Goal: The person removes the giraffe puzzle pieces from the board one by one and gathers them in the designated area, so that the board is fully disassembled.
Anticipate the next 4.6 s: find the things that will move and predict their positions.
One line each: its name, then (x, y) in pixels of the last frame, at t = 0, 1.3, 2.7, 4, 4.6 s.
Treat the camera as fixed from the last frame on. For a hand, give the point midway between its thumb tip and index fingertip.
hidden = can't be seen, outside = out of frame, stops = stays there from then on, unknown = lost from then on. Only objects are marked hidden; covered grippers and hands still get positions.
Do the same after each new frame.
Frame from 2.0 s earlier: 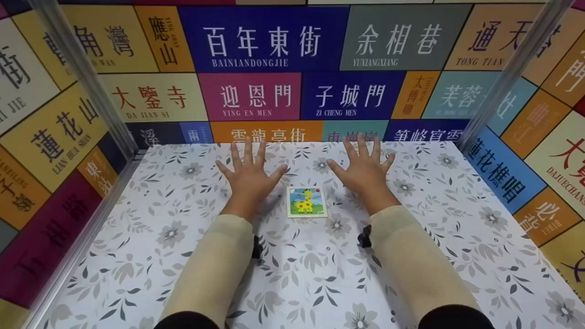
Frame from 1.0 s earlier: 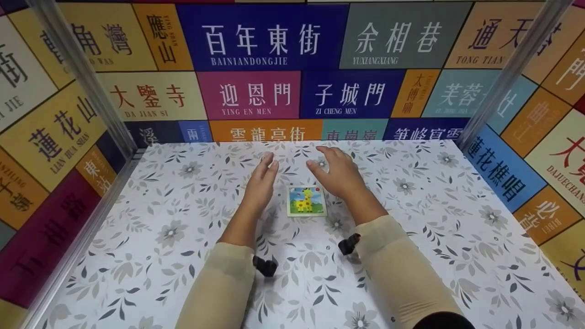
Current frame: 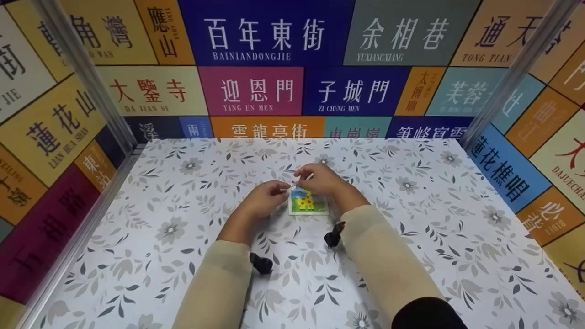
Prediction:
blue sky corner puzzle piece: (297, 191) (297, 191) (325, 178) (339, 185) hidden
left hand: (294, 187) (297, 202) stops
right hand: (302, 176) (303, 188) (333, 170) (345, 178) (334, 172)

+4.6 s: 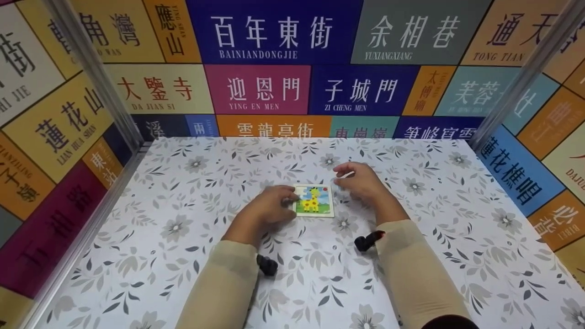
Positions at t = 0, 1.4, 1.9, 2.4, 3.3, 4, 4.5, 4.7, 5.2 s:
giraffe head puzzle piece: (314, 192) (314, 192) (313, 193) (314, 190) (315, 184) (355, 177) (357, 181) stops
right hand: (340, 172) (313, 189) (313, 191) (317, 186) (320, 179) (361, 171) (365, 175) stops

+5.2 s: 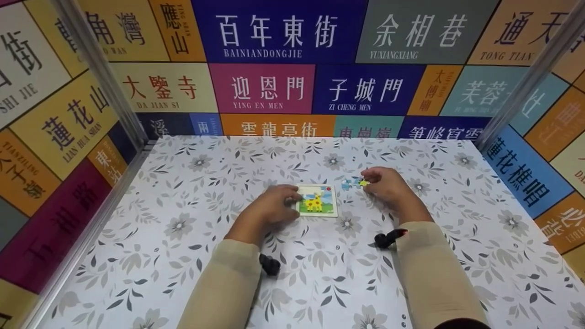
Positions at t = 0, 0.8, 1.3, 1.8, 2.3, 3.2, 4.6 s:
blue puzzle piece with red logo: (327, 191) (327, 191) (327, 191) (327, 191) (328, 192) (327, 189) (374, 177)
right hand: (368, 178) (347, 171) (327, 173) (328, 185) (329, 192) (331, 187) (381, 172)

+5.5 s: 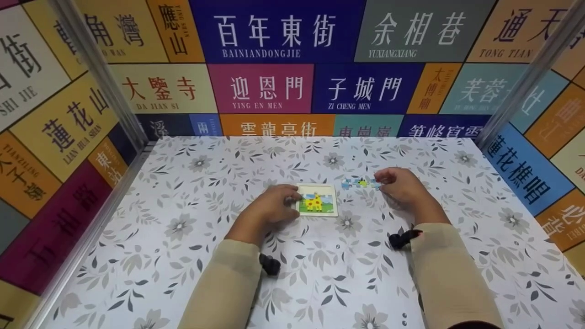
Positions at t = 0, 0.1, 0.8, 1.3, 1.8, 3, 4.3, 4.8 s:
blue and green edge puzzle piece: (306, 200) (306, 200) (306, 200) (306, 200) (306, 200) (306, 197) (334, 183) (355, 186)
right hand: (383, 178) (383, 178) (352, 175) (320, 177) (309, 183) (311, 196) (341, 179) (355, 184)

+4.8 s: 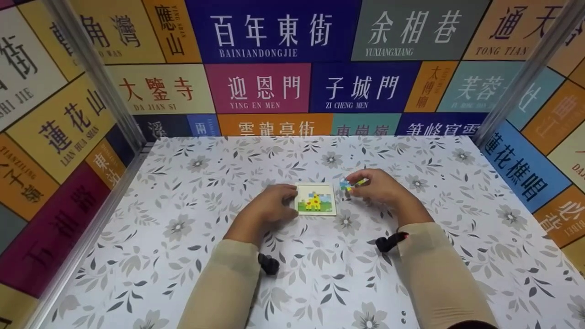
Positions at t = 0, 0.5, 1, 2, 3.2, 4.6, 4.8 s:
yellow giraffe body puzzle piece: (315, 200) (315, 200) (315, 200) (315, 200) (315, 199) (317, 193) (322, 189)
right hand: (354, 182) (355, 187) (355, 186) (320, 176) (320, 194) (324, 185) (328, 182)

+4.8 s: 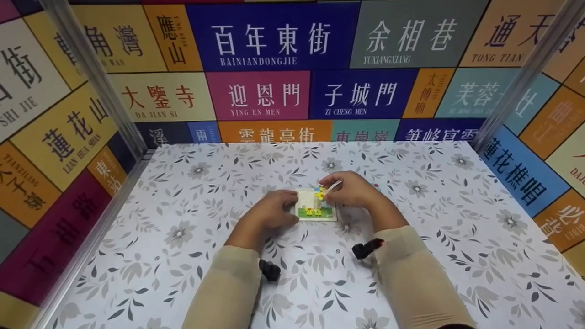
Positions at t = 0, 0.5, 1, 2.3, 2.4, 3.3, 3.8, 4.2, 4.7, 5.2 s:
yellow giraffe body puzzle piece: (322, 195) (348, 190) (361, 192) (359, 199) (359, 201) hidden hidden hidden hidden hidden
right hand: (328, 187) (354, 183) (369, 186) (361, 187) (357, 187) (326, 188) (329, 199) (329, 201) (330, 201) (338, 190)

